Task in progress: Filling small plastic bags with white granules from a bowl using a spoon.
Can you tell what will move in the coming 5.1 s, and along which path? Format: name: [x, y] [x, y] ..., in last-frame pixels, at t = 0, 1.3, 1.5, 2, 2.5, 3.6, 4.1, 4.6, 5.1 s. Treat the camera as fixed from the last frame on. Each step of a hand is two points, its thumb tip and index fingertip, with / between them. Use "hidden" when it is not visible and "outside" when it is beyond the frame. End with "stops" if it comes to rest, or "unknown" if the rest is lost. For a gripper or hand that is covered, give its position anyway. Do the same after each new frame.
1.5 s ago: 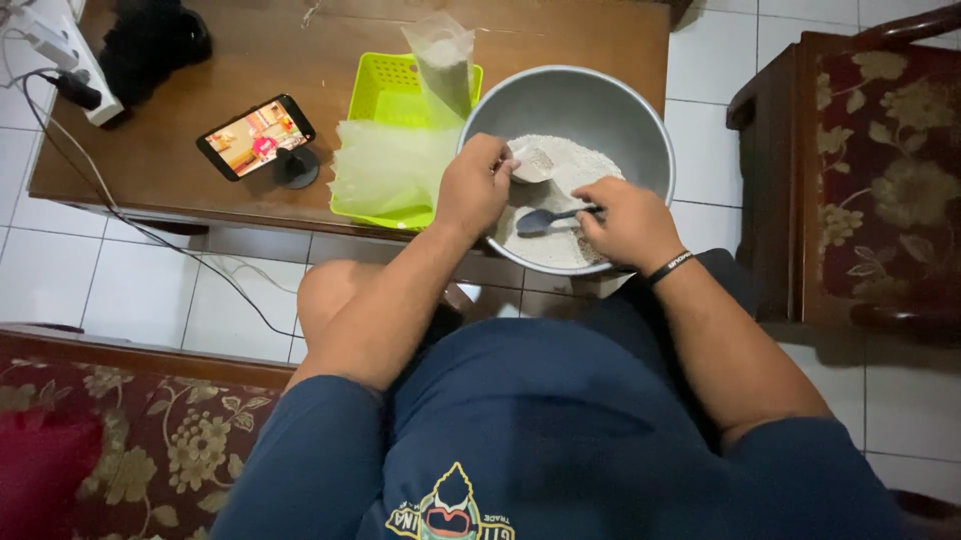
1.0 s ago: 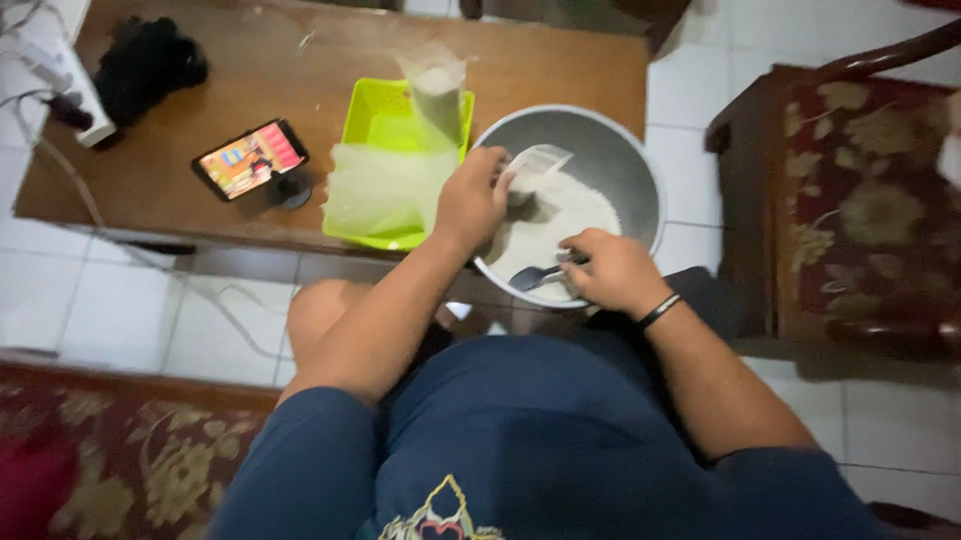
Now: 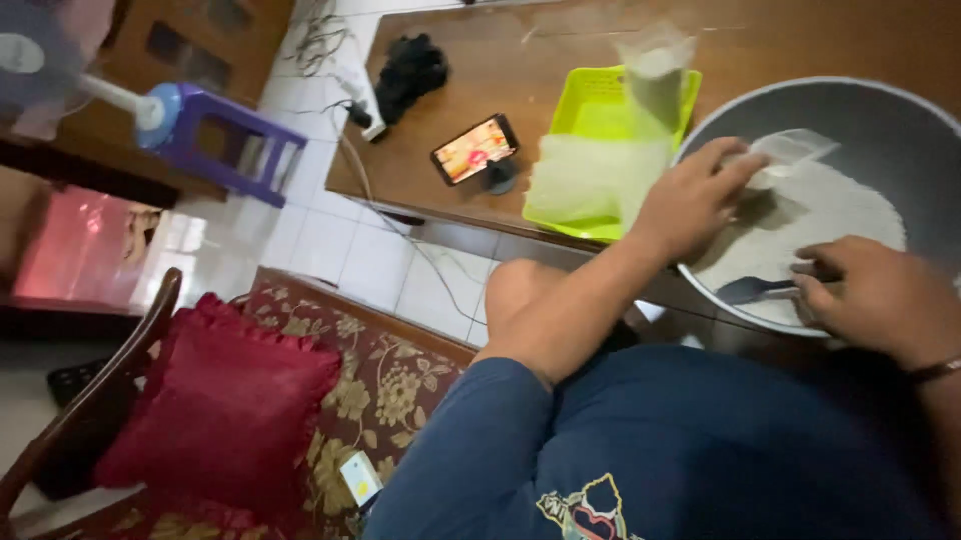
dark plastic spoon: [778, 285] [768, 265] [787, 270] [852, 171] [842, 242] [857, 240] [848, 168] [837, 223] [859, 245]
small clear plastic bag: [781, 158] [766, 172] stops
left hand: [751, 196]/[764, 158] [721, 183]/[735, 182] [717, 185]/[735, 184] [722, 184]/[738, 187] [732, 182]/[741, 183] [725, 193]/[739, 183] [731, 190]/[738, 187] stops
right hand: [801, 283]/[802, 259] [794, 269]/[788, 260] [828, 269]/[817, 264] [900, 180]/[888, 167] [902, 249]/[890, 236] [919, 239]/[897, 230] [897, 178]/[887, 167] [879, 231]/[877, 222] [890, 246]/[898, 244]

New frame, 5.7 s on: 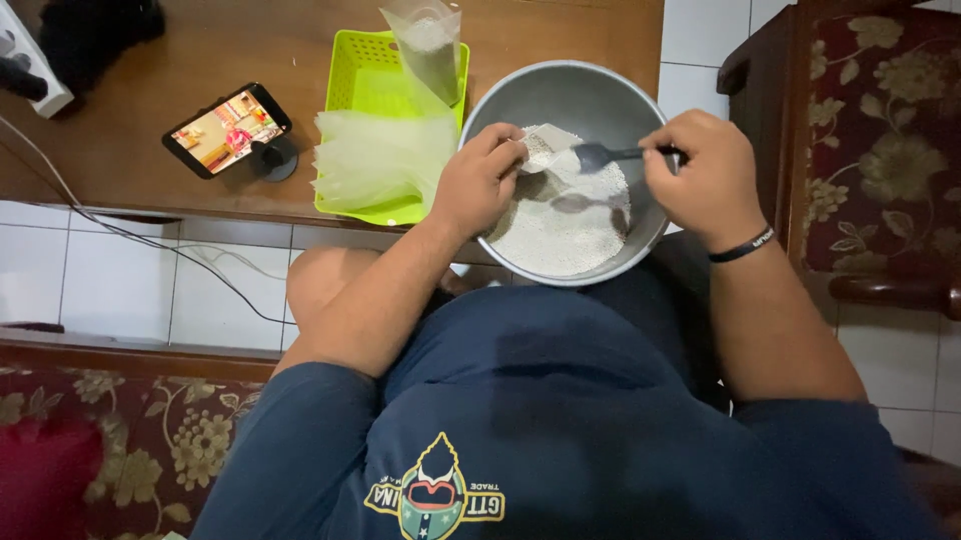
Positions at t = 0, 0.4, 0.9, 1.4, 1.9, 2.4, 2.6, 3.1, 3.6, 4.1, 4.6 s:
dark plastic spoon: [619, 154] [588, 145] [566, 217] [566, 233] [604, 142] [558, 153] [550, 148] [570, 141] [577, 213] [573, 220] [610, 155]
right hand: [649, 153]/[644, 150] [615, 154]/[608, 150] [588, 218]/[584, 212] [585, 226]/[585, 222] [633, 146]/[631, 139] [586, 147]/[584, 158] [576, 136]/[578, 150] [595, 144]/[598, 152] [601, 213]/[599, 210] [599, 214]/[595, 210] [644, 157]/[642, 151]

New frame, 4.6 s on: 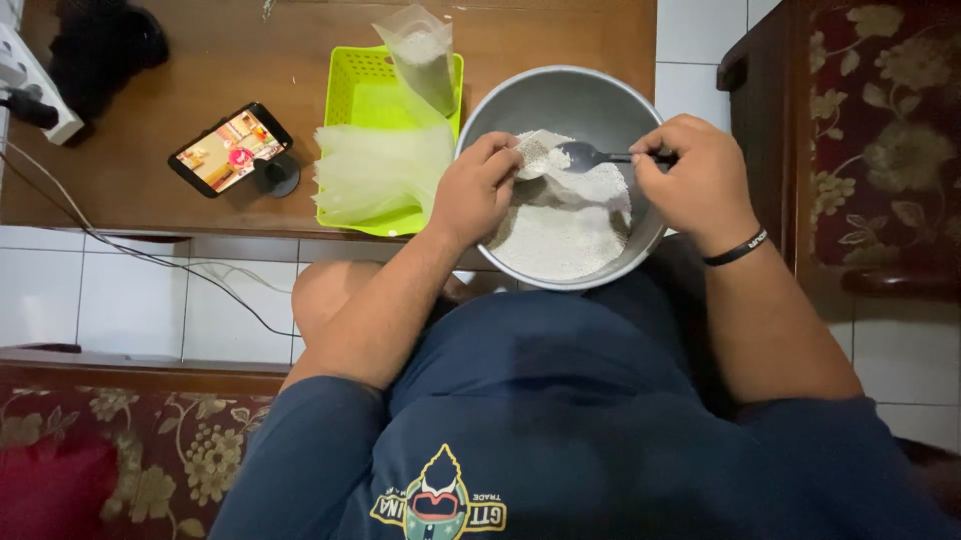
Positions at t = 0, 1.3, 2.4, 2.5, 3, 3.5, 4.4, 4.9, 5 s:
dark plastic spoon: [607, 158] [576, 229] [585, 145] [579, 147] [600, 208] [587, 225] [619, 148] [576, 227] [578, 230]
right hand: [640, 159]/[639, 152] [598, 228]/[599, 225] [612, 152]/[609, 145] [611, 153]/[605, 152] [629, 210]/[628, 202] [614, 217]/[611, 212] [649, 153]/[648, 151] [606, 224]/[605, 219] [603, 227]/[601, 225]

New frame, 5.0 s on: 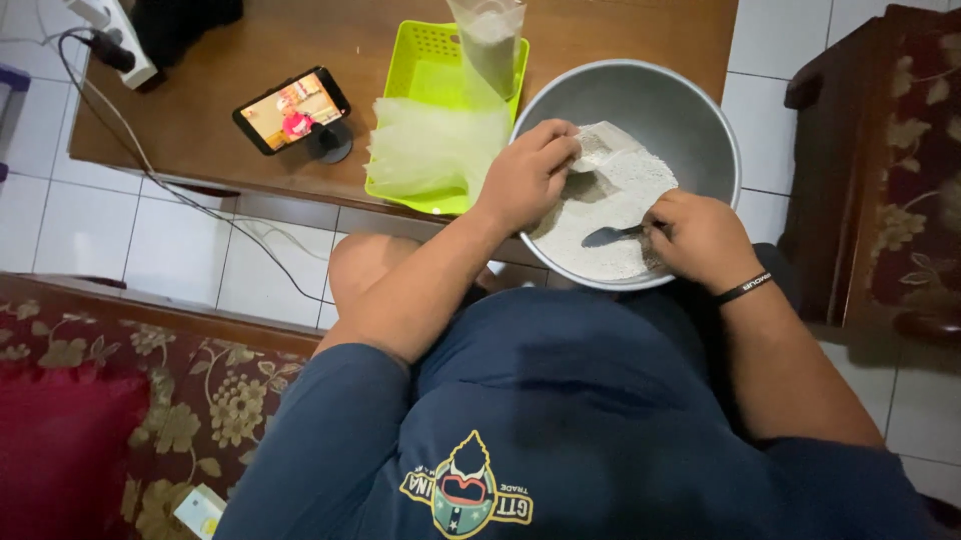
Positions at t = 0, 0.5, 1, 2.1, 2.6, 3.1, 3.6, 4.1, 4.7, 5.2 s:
dark plastic spoon: [625, 231] [637, 223] [655, 207] [627, 233] [620, 245] [609, 232] [593, 226] [592, 239] [636, 216] [655, 149]
right hand: [652, 230]/[650, 228] [666, 222]/[666, 218] [681, 213]/[683, 205] [641, 238]/[649, 231] [652, 244]/[648, 241] [640, 237]/[632, 232] [625, 231]/[622, 228] [619, 242]/[617, 238] [662, 224]/[659, 213] [681, 154]/[681, 141]

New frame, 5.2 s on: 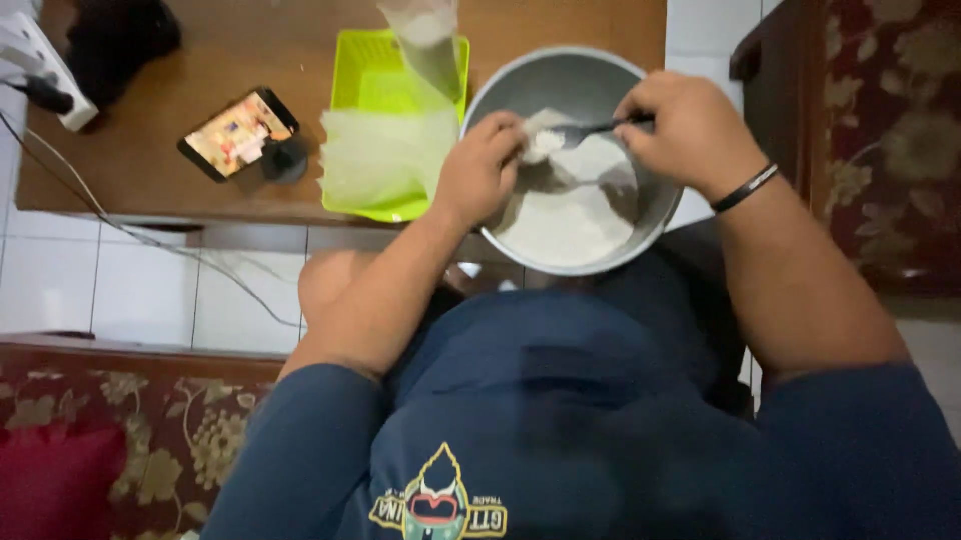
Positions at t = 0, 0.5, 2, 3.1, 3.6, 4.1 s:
dark plastic spoon: [598, 129] [605, 133] [608, 158] [650, 164] [605, 216] [596, 232]
right hand: [623, 131]/[621, 118] [637, 135]/[634, 126] [638, 155]/[632, 149] [680, 160]/[675, 154] [625, 213]/[615, 209] [620, 224]/[609, 221]

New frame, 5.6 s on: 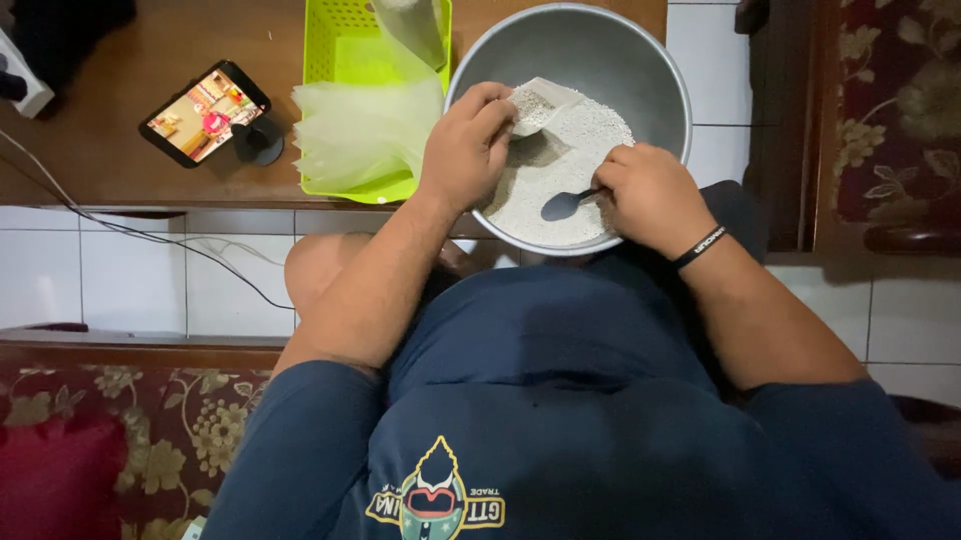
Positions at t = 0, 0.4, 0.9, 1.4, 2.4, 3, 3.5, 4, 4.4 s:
dark plastic spoon: [581, 197] [571, 201] [587, 183] [589, 98] [568, 211] [593, 131] [596, 102] [587, 174] [567, 205]
right hand: [604, 194]/[600, 189] [598, 198]/[586, 194] [614, 178]/[607, 173] [632, 96]/[618, 98] [587, 206]/[582, 202] [625, 129]/[618, 123] [635, 102]/[625, 99] [613, 175]/[611, 165] [589, 196]/[581, 197]

